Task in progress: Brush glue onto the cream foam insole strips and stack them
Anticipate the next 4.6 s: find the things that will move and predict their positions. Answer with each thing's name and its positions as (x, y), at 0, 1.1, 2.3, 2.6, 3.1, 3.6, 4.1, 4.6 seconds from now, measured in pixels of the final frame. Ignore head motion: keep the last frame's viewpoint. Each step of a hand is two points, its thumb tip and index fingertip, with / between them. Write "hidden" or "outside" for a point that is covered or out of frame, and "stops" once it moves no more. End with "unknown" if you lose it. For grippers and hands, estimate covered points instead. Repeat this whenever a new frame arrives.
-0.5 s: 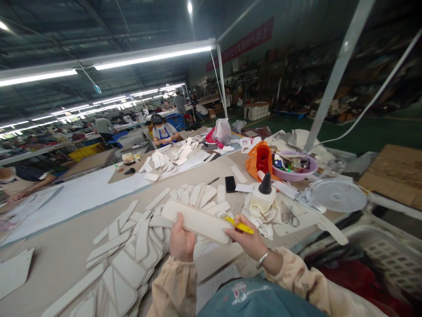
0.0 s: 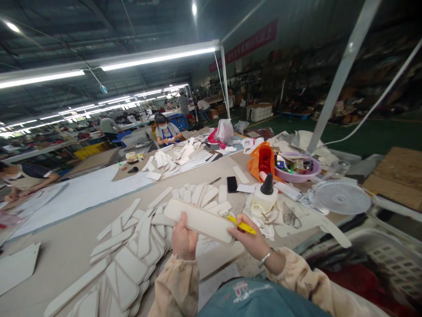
yellow glue brush: (243, 225) (240, 232) (238, 228) (240, 211) (228, 196) (234, 181) (232, 189) (214, 205)
layered cream foam insole strip: (200, 221) (206, 224) (205, 222) (206, 221) (218, 226) (227, 221) (227, 231) (214, 239)
left hand: (185, 212)/(182, 205) (190, 211)/(185, 208) (189, 208)/(184, 205) (201, 211)/(196, 203) (220, 217)/(216, 207) (232, 245)/(235, 241) (231, 259)/(233, 247) (209, 240)/(214, 243)
right hand: (231, 231)/(239, 228) (230, 238)/(238, 235) (228, 234)/(236, 230) (232, 218)/(239, 214) (218, 203)/(227, 198) (226, 186)/(233, 183) (223, 193)/(231, 191) (206, 211)/(214, 206)

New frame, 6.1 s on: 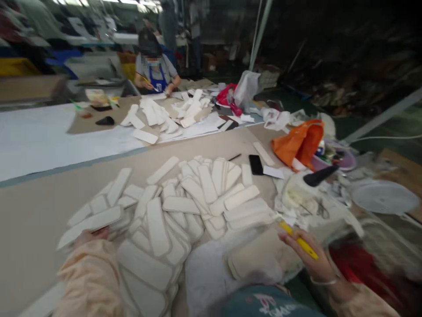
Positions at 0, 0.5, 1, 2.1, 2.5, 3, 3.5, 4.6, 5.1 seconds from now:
yellow glue brush: (297, 240) (303, 249) (353, 244) (272, 269) (291, 252) (278, 272) (302, 249) (293, 252) (279, 259)
layered cream foam insole strip: (131, 237) (107, 227) stops
right hand: (290, 243)/(294, 241) (301, 250)/(294, 247) (352, 243)/(338, 239) (272, 272)/(265, 272) (289, 253)/(283, 252) (280, 275)/(272, 275) (301, 252)/(292, 248) (289, 256)/(281, 252) (277, 263)/(270, 261)

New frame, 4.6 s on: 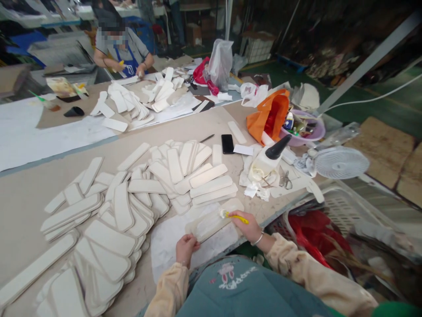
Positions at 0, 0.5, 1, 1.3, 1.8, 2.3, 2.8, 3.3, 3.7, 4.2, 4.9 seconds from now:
yellow glue brush: (236, 217) (224, 224) (245, 209) (245, 214) (245, 217) (229, 230) (265, 216) (280, 225) (277, 225) (279, 228) (283, 212)
beige insole backing strip: (214, 221) (217, 217) (218, 218) (218, 217) (219, 218) (219, 219) (225, 217) stops
cream foam insole strip: (208, 175) (208, 175) (208, 175) (208, 175) (208, 175) (208, 175) (208, 175) (210, 173) (211, 173) (211, 173) (230, 213)
left hand: (197, 239)/(194, 239) (199, 236)/(196, 237) (199, 235)/(195, 236) (199, 236)/(196, 237) (199, 236)/(196, 237) (199, 237)/(196, 238) (193, 228)/(190, 231) (202, 183)/(202, 180) (201, 182)/(202, 178) (201, 181)/(201, 180) (219, 227)/(216, 226)
right hand: (232, 220)/(227, 218) (221, 227)/(216, 226) (242, 212)/(237, 210) (244, 216)/(239, 212) (242, 222)/(237, 218) (229, 233)/(223, 231) (263, 219)/(258, 213) (278, 229)/(274, 221) (275, 229)/(271, 222) (277, 231)/(273, 224) (271, 219)/(278, 216)

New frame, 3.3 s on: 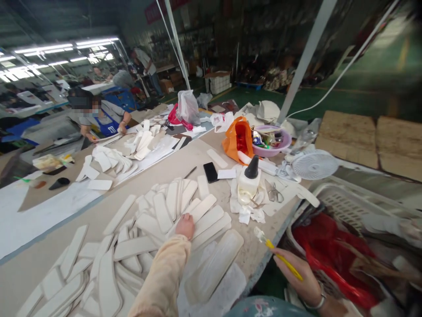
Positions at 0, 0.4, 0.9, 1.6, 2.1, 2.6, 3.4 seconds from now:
yellow glue brush: (280, 256) (276, 256) (280, 261) (273, 243) (263, 253) (241, 238) (237, 235)
cream foam insole strip: (200, 210) (201, 208) (201, 209) (223, 258) (235, 296) (218, 267) (218, 263)
left hand: (193, 224)/(193, 220) (192, 222)/(193, 218) (191, 222)/(192, 219) (212, 283)/(210, 282) outside (200, 291)/(198, 296) (199, 287)/(194, 287)
right hand: (278, 262)/(272, 253) (276, 262)/(270, 254) (278, 265)/(271, 257) (263, 256)/(269, 249) (255, 260)/(263, 259) (237, 245)/(240, 245) (234, 239)/(235, 241)

